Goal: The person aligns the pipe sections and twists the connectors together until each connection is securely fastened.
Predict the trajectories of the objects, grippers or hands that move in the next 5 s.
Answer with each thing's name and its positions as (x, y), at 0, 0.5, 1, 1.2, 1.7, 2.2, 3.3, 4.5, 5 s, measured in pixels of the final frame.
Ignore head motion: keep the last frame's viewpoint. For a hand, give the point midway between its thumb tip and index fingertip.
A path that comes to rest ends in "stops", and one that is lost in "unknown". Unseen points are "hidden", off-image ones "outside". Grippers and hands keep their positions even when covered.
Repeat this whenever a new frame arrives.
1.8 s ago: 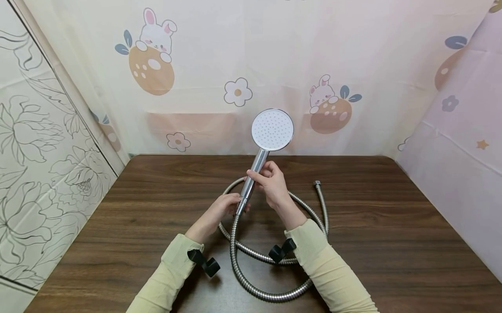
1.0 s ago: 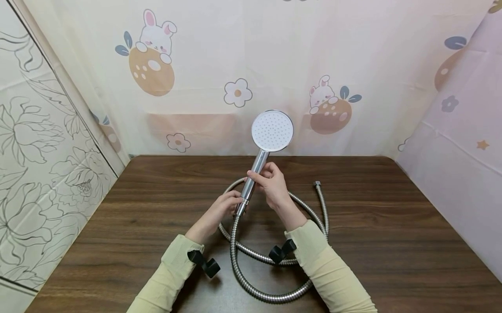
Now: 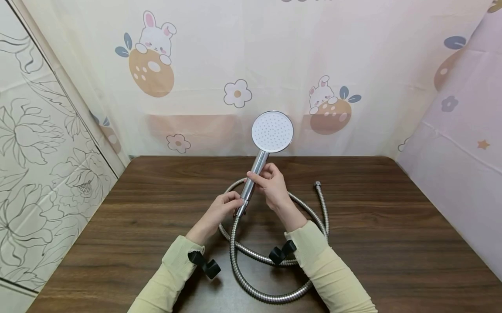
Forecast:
white and chrome shower head: (263, 156) (262, 155) (259, 155) (258, 155) (253, 158) (250, 159) (239, 165) (226, 174) (224, 174)
left hand: (250, 204) (252, 204) (250, 200) (250, 200) (249, 199) (247, 198) (243, 200) (233, 208) (230, 206)
right hand: (261, 171) (261, 172) (260, 170) (260, 171) (257, 173) (255, 174) (246, 180) (237, 192) (235, 194)

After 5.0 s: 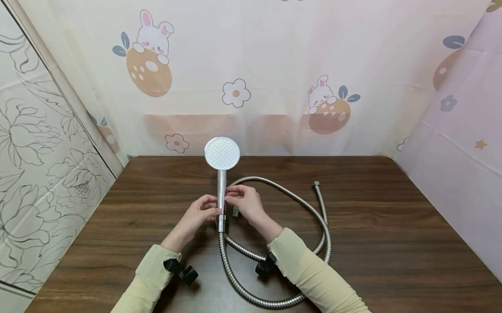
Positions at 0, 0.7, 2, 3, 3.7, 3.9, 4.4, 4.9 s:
white and chrome shower head: (222, 174) (219, 176) (216, 181) (213, 183) stops
left hand: (228, 207) (223, 206) (219, 206) (215, 207) (214, 209) stops
right hand: (233, 194) (228, 198) (223, 202) (219, 206) (219, 212) (220, 213) stops

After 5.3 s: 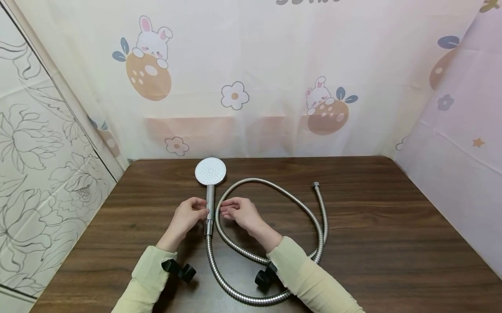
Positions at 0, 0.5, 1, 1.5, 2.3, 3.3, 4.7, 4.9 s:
left hand: (214, 208) (227, 206) (235, 205) (244, 206) (248, 206) (252, 208) stops
right hand: (231, 208) (249, 202) (266, 197) (285, 192) (306, 185) (327, 182) (325, 188) (326, 190)

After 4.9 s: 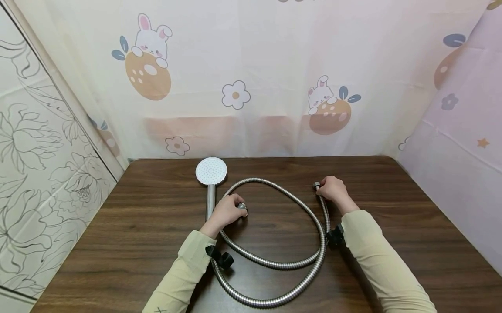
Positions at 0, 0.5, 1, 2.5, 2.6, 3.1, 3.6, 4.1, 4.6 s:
flexible metal shower hose: (271, 264) (271, 265) (271, 265) (271, 266) (271, 266) (271, 268) (270, 269) (268, 272) (265, 275)
small metal angle valve: (242, 209) (244, 206) (246, 201) (250, 193) (250, 192) (252, 189) (250, 185) (247, 183) (248, 181)
left hand: (252, 210) (254, 206) (256, 200) (258, 191) (258, 189) (259, 182) (259, 182) (254, 181) (254, 179)
right hand: (327, 191) (326, 184) (328, 179) (312, 167) (310, 166) (300, 168) (294, 172) (284, 176) (270, 183)

